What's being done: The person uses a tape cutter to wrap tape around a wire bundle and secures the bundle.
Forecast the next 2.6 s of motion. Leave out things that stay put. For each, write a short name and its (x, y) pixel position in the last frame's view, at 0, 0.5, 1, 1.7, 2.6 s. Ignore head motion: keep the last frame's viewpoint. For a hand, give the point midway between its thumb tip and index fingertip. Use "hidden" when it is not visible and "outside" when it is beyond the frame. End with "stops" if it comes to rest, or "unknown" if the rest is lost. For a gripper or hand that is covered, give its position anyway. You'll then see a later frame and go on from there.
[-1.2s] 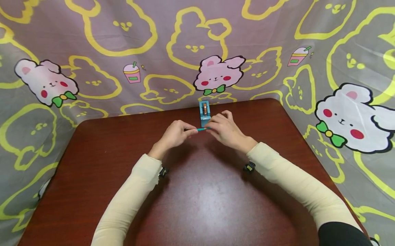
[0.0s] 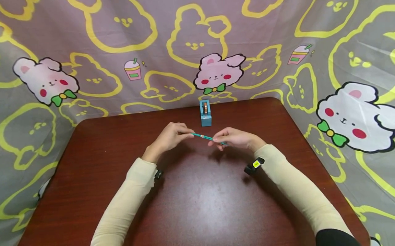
right hand: (212, 143) (216, 135) (217, 131) (214, 133) (213, 134)

